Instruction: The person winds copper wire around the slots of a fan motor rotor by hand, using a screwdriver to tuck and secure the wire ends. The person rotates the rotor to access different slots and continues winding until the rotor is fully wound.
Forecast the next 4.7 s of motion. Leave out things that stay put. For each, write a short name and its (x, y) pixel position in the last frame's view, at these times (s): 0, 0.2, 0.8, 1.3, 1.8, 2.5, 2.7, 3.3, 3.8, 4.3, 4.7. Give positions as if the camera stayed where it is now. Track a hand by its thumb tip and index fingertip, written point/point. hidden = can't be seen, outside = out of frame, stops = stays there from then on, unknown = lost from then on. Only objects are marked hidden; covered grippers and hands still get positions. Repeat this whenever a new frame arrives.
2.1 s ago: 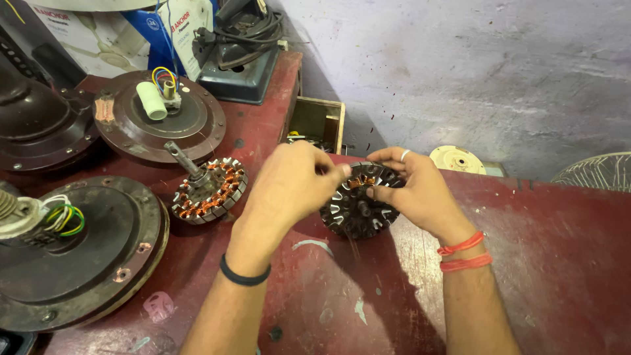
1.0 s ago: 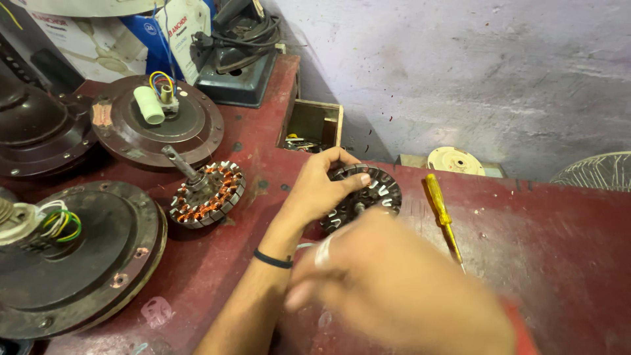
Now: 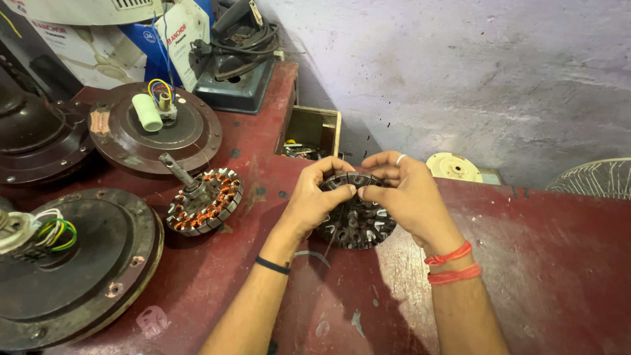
thin copper wire strand: (339, 223) (340, 223) (340, 223) (339, 222) (336, 219) (366, 192) (351, 197) (370, 185) (366, 189) (361, 192) (365, 201)
left hand: (353, 189)/(353, 177) (354, 189)/(353, 176) (358, 190)/(353, 179) (348, 185)/(351, 176) (352, 180)/(355, 176) (355, 181)/(353, 177) (344, 179)/(354, 176) (361, 197)/(356, 177) (363, 202)/(355, 178) (348, 175)/(335, 159) (367, 205)/(352, 212)
right hand: (365, 193)/(362, 167) (365, 192)/(369, 164) (368, 192)/(370, 168) (362, 196)/(365, 177) (354, 204)/(354, 190) (402, 199)/(397, 189) (370, 207)/(361, 190) (382, 178)/(382, 176) (382, 166)/(374, 161) (374, 169)/(366, 163) (373, 172)/(365, 163)

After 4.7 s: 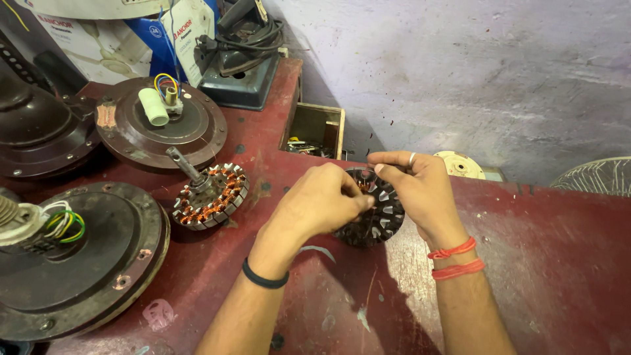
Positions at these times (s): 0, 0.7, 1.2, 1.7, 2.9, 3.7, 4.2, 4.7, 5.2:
thin copper wire strand: (372, 197) (358, 209) (355, 233) (348, 237) (344, 240) (351, 210) (351, 203) (360, 209) (360, 216)
left hand: (374, 201)/(359, 209) (361, 172)/(360, 180) (353, 173)/(350, 189) (350, 182)/(348, 201) (338, 187)/(344, 204) (334, 220)/(334, 240) (339, 235)/(335, 255) (346, 236)/(356, 250) (354, 249)/(354, 259)
right hand: (380, 168)/(371, 159) (384, 170)/(377, 160) (391, 168)/(374, 165) (375, 161)/(369, 181) (368, 162)/(360, 186) (372, 161)/(370, 179) (364, 206)/(360, 188) (374, 197)/(364, 182) (380, 189)/(369, 182)

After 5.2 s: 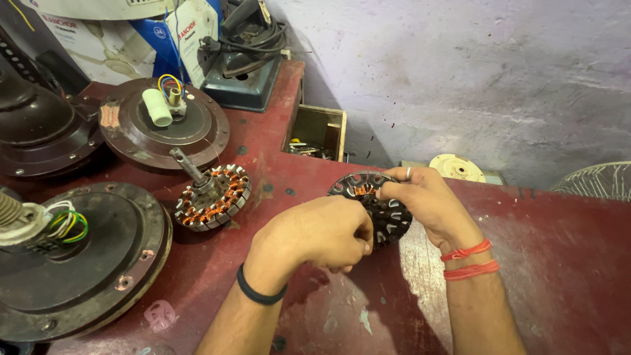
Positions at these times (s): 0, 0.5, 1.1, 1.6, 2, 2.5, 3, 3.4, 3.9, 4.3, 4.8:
thin copper wire strand: (365, 217) (365, 266) (348, 245) (354, 240) (361, 239) (361, 239) (362, 242) (355, 244) (350, 265) (353, 272) (352, 272)
left hand: (358, 250)/(358, 260) (380, 254)/(382, 264) (359, 167)/(353, 180) (363, 178)/(349, 194) (361, 177)/(350, 191) (362, 177)/(350, 191) (357, 205)/(348, 212) (353, 217)/(346, 225) (366, 252)/(351, 254) (374, 261)/(351, 265) (354, 262)/(356, 263)
right hand: (383, 191)/(372, 184) (373, 203)/(365, 191) (375, 195)/(383, 163) (376, 189)/(374, 166) (372, 189)/(366, 172) (368, 195)/(360, 178) (375, 200)/(366, 189) (373, 206)/(369, 185) (376, 204)/(369, 187) (378, 192)/(377, 170) (370, 194)/(373, 172)

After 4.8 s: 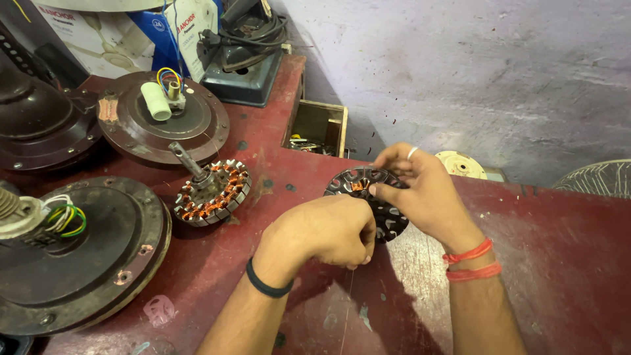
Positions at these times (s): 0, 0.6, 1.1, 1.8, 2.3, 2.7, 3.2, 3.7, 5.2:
thin copper wire strand: (353, 268) (362, 232) (357, 230) (362, 228) (366, 226) (374, 231) (359, 236) (357, 237) (350, 243)
left hand: (355, 259)/(356, 260) (367, 168)/(363, 168) (364, 158)/(362, 161) (375, 160)/(377, 163) (363, 166)/(354, 163) (380, 181)/(361, 179) (365, 182)/(355, 183) (348, 198)/(350, 196) (343, 215)/(347, 223)
right hand: (372, 190)/(374, 169) (373, 199)/(372, 197) (368, 188)/(371, 168) (378, 172)/(372, 157) (386, 166)/(383, 165) (394, 168)/(389, 160) (389, 168)/(376, 163) (377, 186)/(370, 178) (377, 196)/(372, 182)

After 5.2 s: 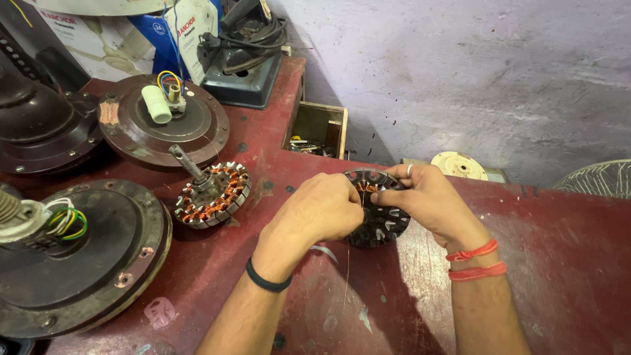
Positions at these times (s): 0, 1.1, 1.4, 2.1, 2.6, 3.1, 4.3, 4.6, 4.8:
thin copper wire strand: (349, 245) (359, 249) (339, 235) (353, 232) (356, 239) (358, 240) (359, 244) (355, 246) (350, 245)
left hand: (342, 217)/(346, 225) (370, 218)/(370, 225) (348, 168)/(349, 174) (367, 175)/(349, 169) (359, 182)/(346, 177) (352, 179)/(349, 174) (353, 186)/(350, 187) (348, 199)/(349, 202) (342, 200)/(346, 212)
right hand: (377, 197)/(371, 183) (378, 199)/(367, 180) (374, 188)/(370, 183) (379, 189)/(372, 165) (376, 190)/(374, 167) (387, 188)/(372, 177) (378, 184)/(366, 183) (377, 186)/(367, 188) (378, 186)/(367, 189)

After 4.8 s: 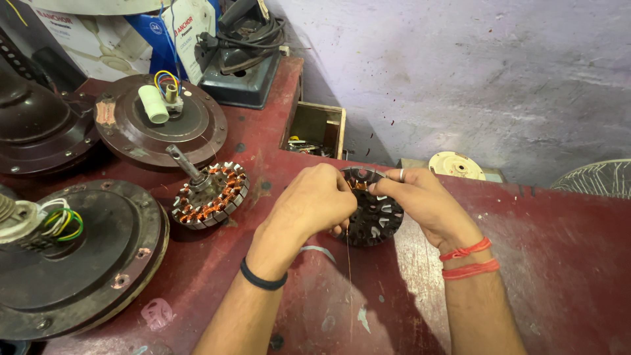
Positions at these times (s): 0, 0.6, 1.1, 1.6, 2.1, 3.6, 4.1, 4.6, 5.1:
thin copper wire strand: (348, 245) (349, 247) (356, 231) (360, 234) (361, 239) (359, 256) stops
left hand: (340, 199)/(344, 212) (344, 214)/(349, 225) (346, 168)/(340, 154) (369, 188)/(372, 174) (370, 188)/(369, 172) (367, 189)/(356, 166) (366, 183)/(356, 165) (367, 185)/(356, 166) (346, 179)/(351, 166)
right hand: (376, 186)/(365, 189) (375, 189)/(367, 171) (375, 189)/(374, 170) (406, 169)/(385, 173) (396, 180)/(389, 189) stops

